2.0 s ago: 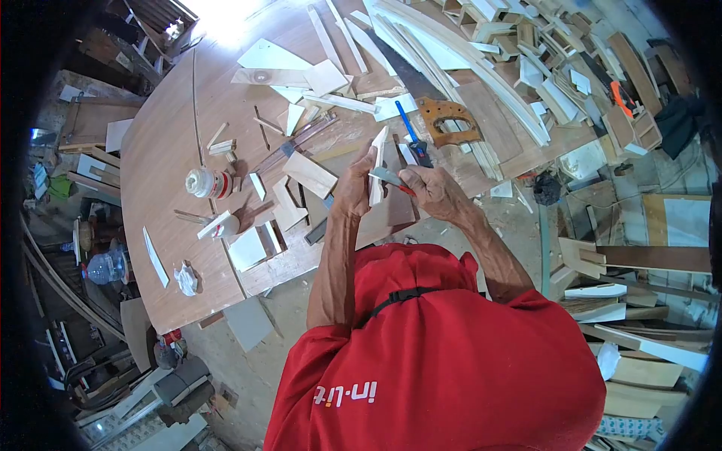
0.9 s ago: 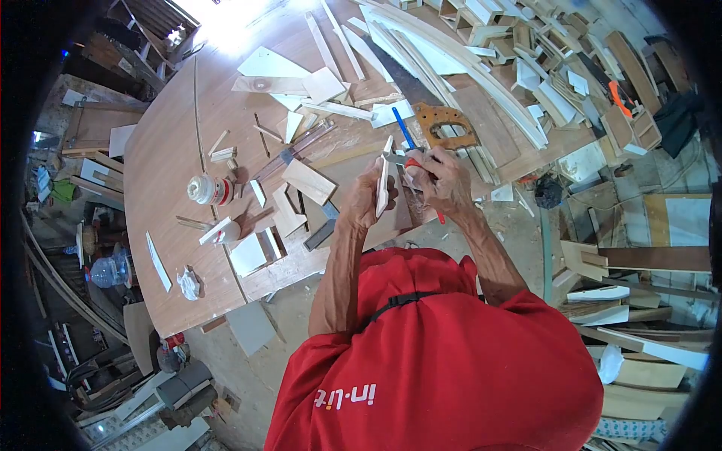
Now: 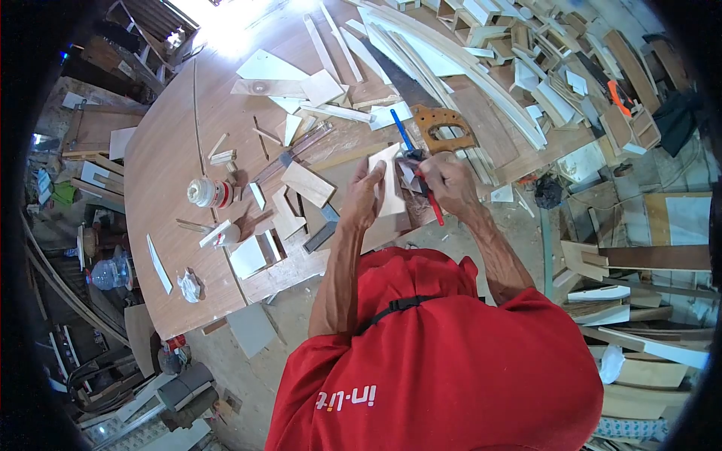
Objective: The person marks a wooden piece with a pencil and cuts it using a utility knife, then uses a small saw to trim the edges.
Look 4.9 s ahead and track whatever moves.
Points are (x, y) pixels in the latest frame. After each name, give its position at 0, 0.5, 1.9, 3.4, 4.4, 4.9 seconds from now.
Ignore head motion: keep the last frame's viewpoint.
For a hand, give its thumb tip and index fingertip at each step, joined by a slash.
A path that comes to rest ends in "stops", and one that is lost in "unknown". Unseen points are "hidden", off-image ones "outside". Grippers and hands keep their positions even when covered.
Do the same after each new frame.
notched white-faced wooden piece: (387, 180) (388, 180) (380, 162) (384, 187) stops
red utility knife: (419, 170) (443, 160) (403, 181) (420, 193) (422, 181) (418, 183)
left hand: (381, 157)/(384, 156) (369, 174)/(363, 161) (369, 195)/(371, 170) (364, 173)/(355, 156) (363, 170)/(369, 157) (377, 169)/(388, 162)
right hand: (425, 165)/(424, 170) (425, 170)/(424, 168) (404, 185)/(406, 182) (429, 173)/(413, 200) (431, 169)/(417, 194) (420, 167)/(424, 185)

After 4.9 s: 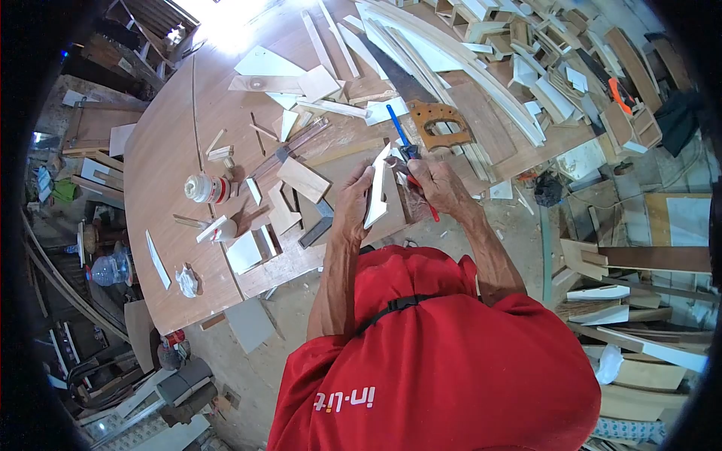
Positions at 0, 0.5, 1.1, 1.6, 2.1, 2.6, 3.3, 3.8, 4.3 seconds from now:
notched white-faced wooden piece: (377, 187) (373, 173) (378, 186) (374, 166) (373, 175) (375, 200) (314, 179) (284, 214) (272, 233)
red utility knife: (412, 178) (422, 167) (429, 159) (399, 174) (422, 170) (417, 173) (361, 178) (318, 173) (273, 184)
left hand: (370, 165)/(381, 157) (354, 158)/(358, 149) (372, 188)/(374, 185) (370, 177)/(371, 171) (370, 179)/(371, 176) (361, 196)/(361, 189) (303, 193)/(301, 186) (277, 230)/(280, 219) (262, 246)/(267, 238)
right hand: (413, 162)/(418, 181) (423, 155)/(416, 174) (411, 165)/(413, 165) (401, 174)/(405, 173) (420, 156)/(413, 169) (398, 184)/(400, 184) (343, 178)/(347, 180) (306, 157)/(312, 165) (264, 180)/(271, 181)

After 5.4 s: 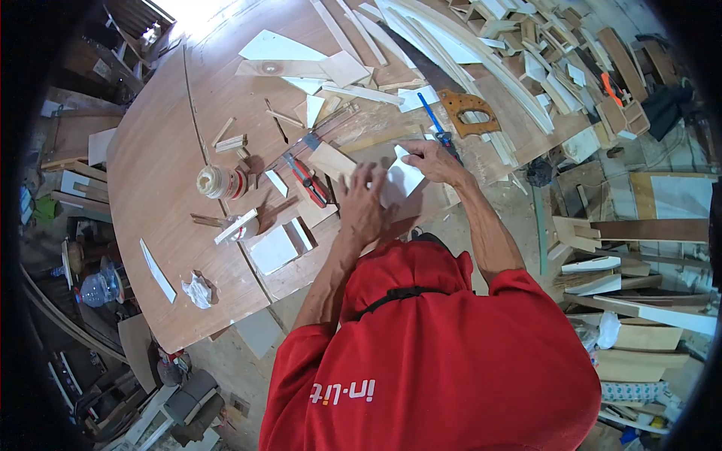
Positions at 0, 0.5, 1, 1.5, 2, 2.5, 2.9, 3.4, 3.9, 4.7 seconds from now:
notched white-faced wooden piece: (400, 178) (421, 165) (424, 168) (441, 177) (448, 186) stops
small saw with blue blade and red-black handle: (443, 136) (447, 140) (448, 142) (465, 202) (454, 217) (449, 219) (456, 221) (448, 221) (449, 225) (444, 212)
left hand: (392, 202)/(382, 166) (414, 194)/(408, 163) (428, 198)/(414, 169) (427, 203)/(426, 177) (434, 208)/(439, 184) (440, 209)/(444, 186) (442, 203)/(441, 180) stops
right hand: (404, 159)/(398, 143) (455, 158)/(462, 149) (452, 165)/(462, 153) (465, 223)/(466, 221) (459, 236)/(455, 239) (458, 236)/(452, 242) (458, 240)/(462, 236) (447, 245)/(453, 237) (451, 248)/(456, 240) (446, 239)/(452, 226)

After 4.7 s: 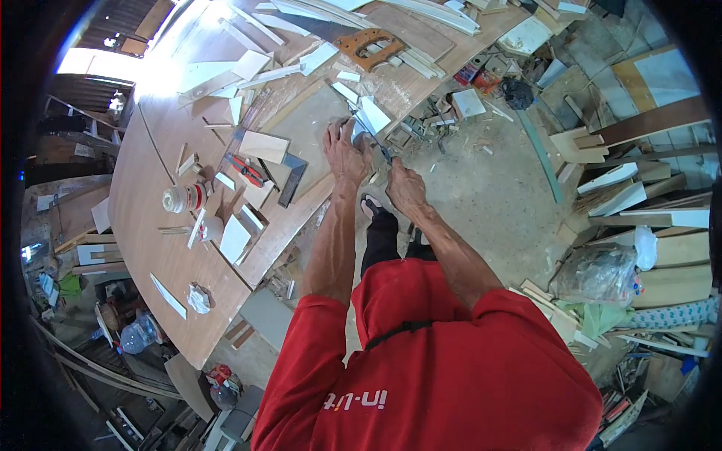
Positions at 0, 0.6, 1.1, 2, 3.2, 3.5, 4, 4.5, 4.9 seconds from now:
small saw with blue blade and red-black handle: (385, 152) (400, 151) (415, 153) (390, 150) (382, 144) (383, 143) (388, 147) (387, 149) (383, 144)
left hand: (364, 139)/(353, 120) (362, 147)/(352, 123) (339, 121)/(338, 120) (358, 137)/(350, 117) (358, 146)/(353, 119) (358, 143)/(353, 119) (360, 143)/(352, 120) (362, 145)/(351, 120) (358, 140)/(351, 127)
right hand: (392, 178)/(394, 163) (401, 172)/(404, 167) (416, 172)/(415, 167) (404, 181)/(405, 143) (401, 190)/(392, 147) (402, 186)/(392, 146) (407, 184)/(398, 147) (406, 189)/(397, 150) (402, 187)/(390, 145)

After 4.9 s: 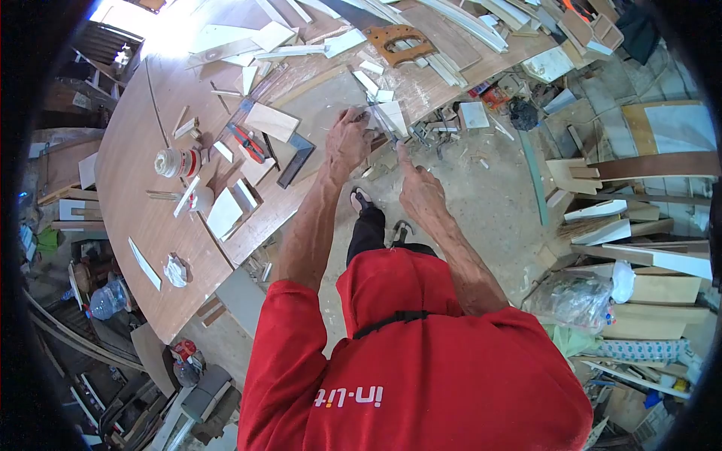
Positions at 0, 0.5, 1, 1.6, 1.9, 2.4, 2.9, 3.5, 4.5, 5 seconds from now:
left hand: (372, 133)/(366, 118) (376, 136)/(370, 130) (376, 135)/(369, 129) (377, 137)/(369, 124) (379, 136)/(370, 128) stops

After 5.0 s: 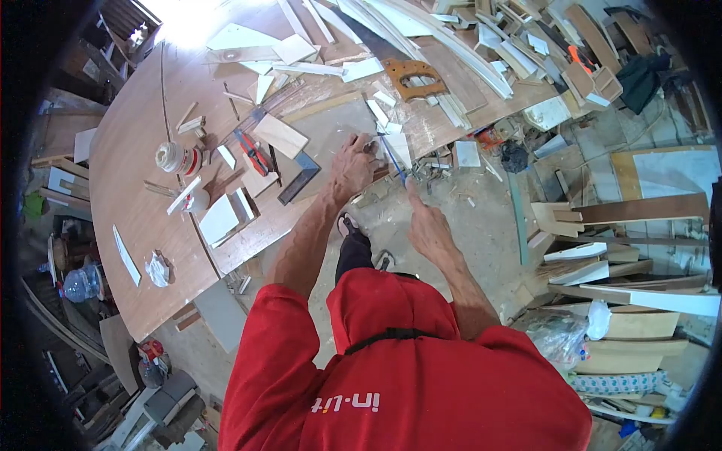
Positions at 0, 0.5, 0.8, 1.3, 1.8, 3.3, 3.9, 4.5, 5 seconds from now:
notched white-faced wooden piece: (387, 150) (388, 150) (388, 149) (388, 149) (388, 149) (389, 147) (365, 149) (380, 145) (389, 144)
small saw with blue blade and red-black handle: (404, 177) (402, 175) (403, 174) (403, 174) (401, 173) (444, 192) (397, 169) (433, 134) (408, 183)
left hand: (382, 168)/(377, 159) (383, 168)/(377, 159) (385, 172)/(379, 164) (385, 171)/(379, 163) (383, 172)/(379, 164) (380, 165)/(381, 142) (366, 147)/(348, 129) (359, 153)/(359, 136) (373, 171)/(368, 145)
right hand: (414, 213)/(411, 173) (412, 213)/(410, 171) (415, 220)/(413, 181) (416, 220)/(411, 180) (416, 218)/(410, 176) (445, 235)/(453, 204) (378, 177)/(388, 166) (418, 148)/(422, 154) (411, 216)/(424, 182)

